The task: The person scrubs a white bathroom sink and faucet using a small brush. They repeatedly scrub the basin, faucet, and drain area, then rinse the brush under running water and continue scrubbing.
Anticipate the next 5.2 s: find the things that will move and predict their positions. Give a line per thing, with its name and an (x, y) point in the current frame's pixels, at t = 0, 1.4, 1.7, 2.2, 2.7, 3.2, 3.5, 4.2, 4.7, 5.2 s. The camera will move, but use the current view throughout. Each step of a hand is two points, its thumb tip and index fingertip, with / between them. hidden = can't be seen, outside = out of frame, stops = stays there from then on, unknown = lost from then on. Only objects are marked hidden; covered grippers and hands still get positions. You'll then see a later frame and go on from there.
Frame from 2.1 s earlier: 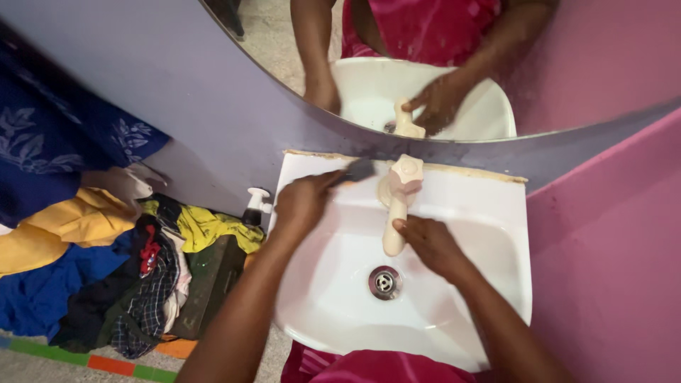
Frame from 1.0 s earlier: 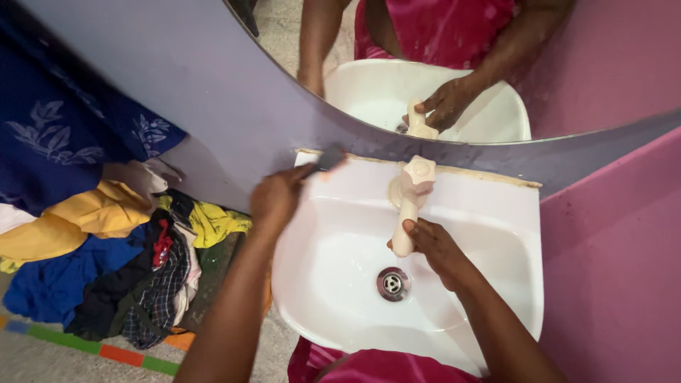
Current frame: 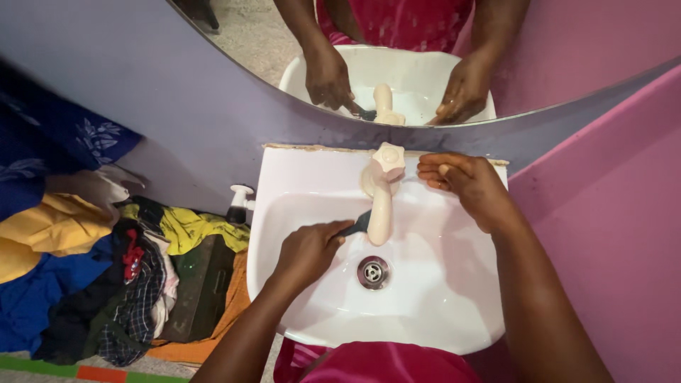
small black brush with orange bristles: (358, 226) (462, 192) (469, 182) (477, 176) (471, 178) (482, 190) (486, 210) (435, 180) (447, 183) (462, 192)
left hand: (343, 240)/(350, 223) (386, 239)/(399, 237) (372, 223)/(385, 224) (371, 225)/(381, 229) (368, 232)/(381, 238) (423, 246)/(424, 264) (518, 174)/(528, 171) (345, 181)/(356, 190) (380, 218)/(389, 221) (354, 206)/(356, 221)
right hand: (443, 167)/(427, 164) (465, 214)/(456, 204) (479, 192)/(477, 180) (494, 185)/(488, 177) (486, 186)/(480, 180) (503, 203)/(499, 193) (497, 212)/(490, 201) (455, 194)/(447, 176) (465, 202)/(460, 188) (478, 207)/(474, 191)

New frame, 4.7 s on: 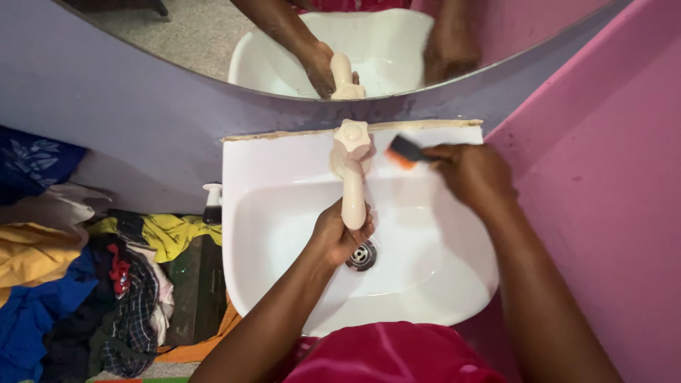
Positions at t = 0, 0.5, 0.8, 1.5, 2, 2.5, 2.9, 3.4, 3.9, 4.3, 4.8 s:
small black brush with orange bristles: (415, 153) (431, 160) (417, 158) (385, 128) (378, 146) (382, 147) (432, 166) (475, 155) (385, 146) (469, 170) (473, 216)
left hand: (353, 199)/(362, 201) (322, 191)/(326, 207) (371, 100)/(382, 121) (316, 180)/(332, 185) (351, 207)/(361, 211) (356, 217)/(364, 220) (379, 215)/(384, 230) (456, 130)/(453, 118) (348, 174)/(362, 174) (349, 208)/(362, 206) (354, 211)/(364, 216)
right hand: (435, 170)/(429, 157) (448, 173)/(443, 158) (444, 169)/(435, 152) (409, 148)/(401, 124) (389, 157)/(383, 147) (399, 161)/(391, 149) (456, 181)/(448, 164) (496, 173)/(486, 154) (405, 155)/(394, 139) (484, 189)/(482, 170) (491, 229)/(484, 216)

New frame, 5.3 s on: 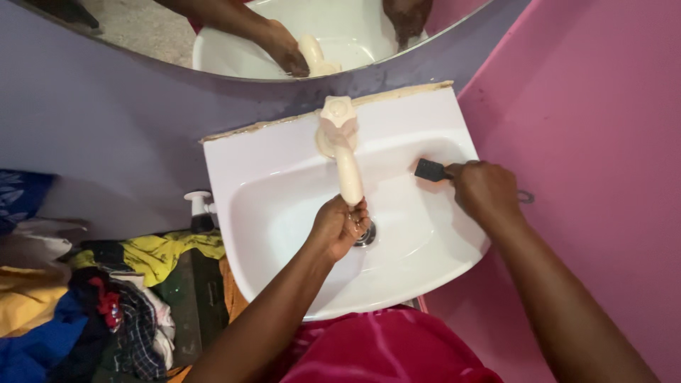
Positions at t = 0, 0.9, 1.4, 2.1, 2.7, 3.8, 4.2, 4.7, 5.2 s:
small black brush with orange bristles: (439, 172) (381, 214) (388, 218) (489, 164) (449, 171) (384, 238) (377, 197) (380, 224) (399, 209)
left hand: (355, 198)/(359, 197) (354, 178)/(364, 180) (360, 174)/(365, 176) (430, 173)/(435, 190) (384, 188)/(396, 190) (339, 183)/(347, 188) (352, 215)/(359, 218) (288, 185)/(303, 183) (348, 174)/(360, 175)
right hand: (459, 180)/(447, 170) (397, 221)/(387, 211) (399, 227)/(395, 218) (507, 179)/(502, 164) (470, 185)/(457, 181) (403, 232)/(392, 227) (397, 209)/(389, 200) (403, 224)/(389, 223) (416, 218)/(411, 210)

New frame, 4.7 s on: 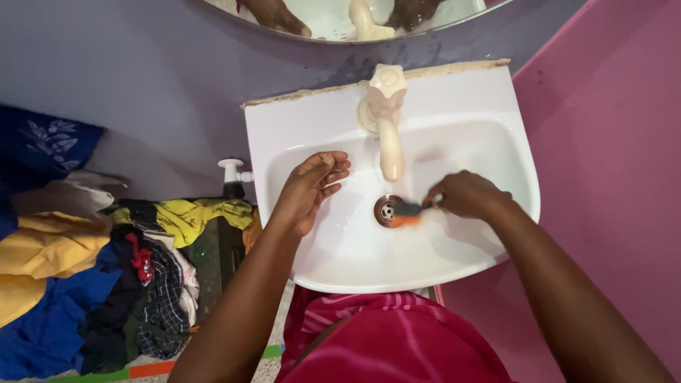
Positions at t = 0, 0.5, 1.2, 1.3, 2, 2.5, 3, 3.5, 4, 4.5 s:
small black brush with orange bristles: (413, 210) (436, 196) (399, 213) (370, 233) (354, 121) (334, 214) (348, 255) (351, 252) (371, 244) (360, 200)
left hand: (329, 157)/(344, 157) (389, 153)/(401, 156) (370, 167)/(374, 180) (350, 156)/(355, 169) (313, 86)/(327, 83) (290, 101)/(303, 94) (314, 114)/(332, 113) (329, 121)/(345, 118) (354, 132)/(371, 135) (346, 130)/(364, 129)
right hand: (437, 212)/(422, 210) (455, 207)/(449, 198) (419, 218)/(412, 210) (398, 231)/(389, 223) (388, 150)/(373, 123) (370, 223)/(349, 205) (386, 248)/(361, 245) (389, 241)/(366, 237) (397, 232)/(376, 230) (393, 212)/(373, 202)

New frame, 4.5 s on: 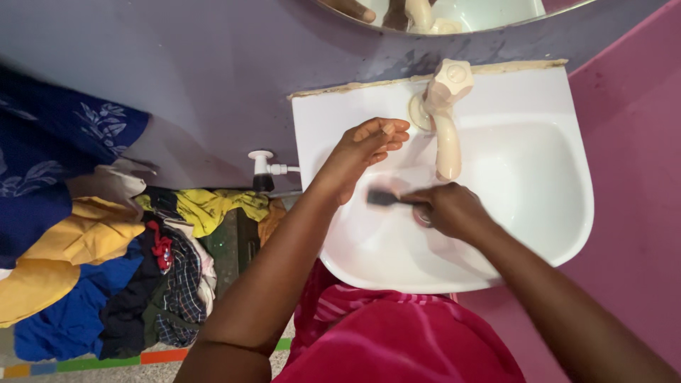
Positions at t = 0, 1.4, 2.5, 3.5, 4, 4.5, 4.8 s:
small black brush with orange bristles: (392, 199) (367, 185) (388, 245) (427, 214) (357, 204) (337, 166) (377, 177)
left hand: (392, 125)/(407, 127) (362, 216)/(354, 188) (362, 256)/(367, 256) (406, 220)/(411, 218) (340, 218)/(343, 208) (326, 183)/(325, 171) (358, 183)/(361, 185)
right hand: (425, 213)/(404, 201) (427, 155)/(421, 169) (433, 196)/(429, 204) (436, 172)/(423, 179) (418, 162)/(401, 165) (406, 163)/(384, 161) (432, 159)/(422, 172)

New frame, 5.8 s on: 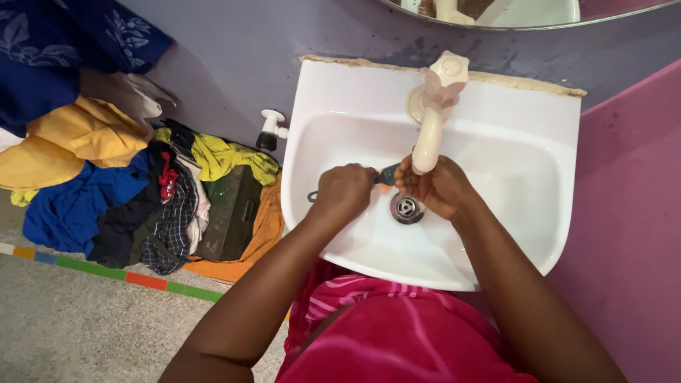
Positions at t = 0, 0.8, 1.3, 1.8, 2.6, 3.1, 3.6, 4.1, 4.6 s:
small black brush with orange bristles: (385, 177) (377, 155) (369, 133) (381, 82) (395, 81) (333, 64) (295, 63) (336, 64) (383, 69)
left hand: (367, 180)/(376, 177) (355, 171)/(359, 155) (349, 151)/(351, 129) (355, 92)/(365, 79) (368, 92)/(383, 77) (311, 83)/(323, 63) (279, 87)/(283, 66) (305, 76)/(328, 55) (360, 75)/(357, 73)
right hand: (417, 153)/(405, 167) (478, 87)/(461, 99) (416, 156)/(409, 161) (444, 45)/(434, 65) (415, 60)/(409, 56) (417, 60)/(418, 54) (415, 60)/(416, 56) (415, 59)/(417, 53) (421, 60)/(421, 53)

